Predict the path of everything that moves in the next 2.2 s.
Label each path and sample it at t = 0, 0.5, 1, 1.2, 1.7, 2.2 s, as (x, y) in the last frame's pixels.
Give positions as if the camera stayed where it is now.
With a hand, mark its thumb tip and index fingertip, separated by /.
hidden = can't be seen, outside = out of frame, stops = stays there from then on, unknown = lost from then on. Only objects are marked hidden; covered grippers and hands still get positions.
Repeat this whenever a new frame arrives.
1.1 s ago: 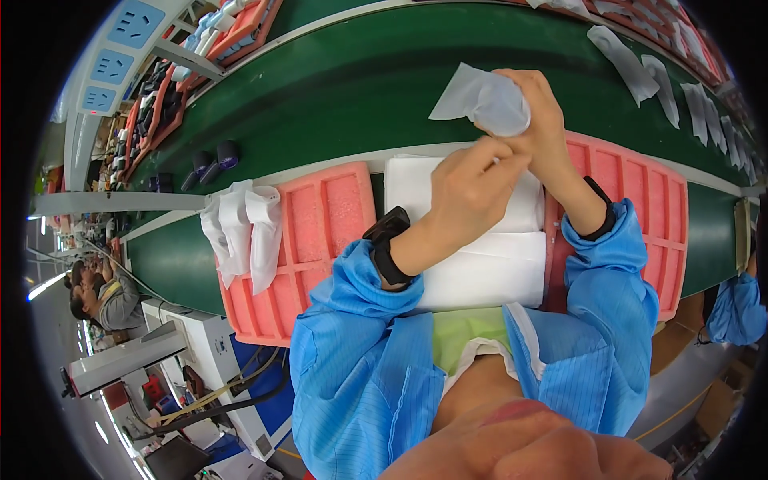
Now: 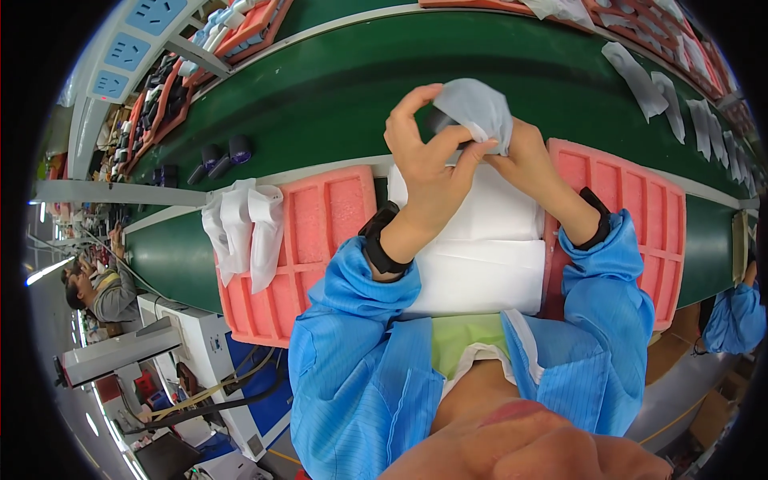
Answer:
hair dryer in a white sleeve bag: (475, 115) (497, 92) (611, 84) stops
dark hair dryer with purple end: (235, 152) (235, 152) (246, 149) (249, 148) (350, 108) (511, 98)
left hand: (489, 140)/(473, 128) (408, 90)/(404, 86) (259, 134)/(243, 130) (249, 154)/(242, 147) (344, 127)/(333, 116) (510, 188)/(509, 170)
right hand: (481, 147)/(476, 124) (497, 142)/(496, 131) (521, 101)/(517, 83) (506, 109)/(501, 93) (479, 126)/(476, 108) (487, 115)/(498, 82)

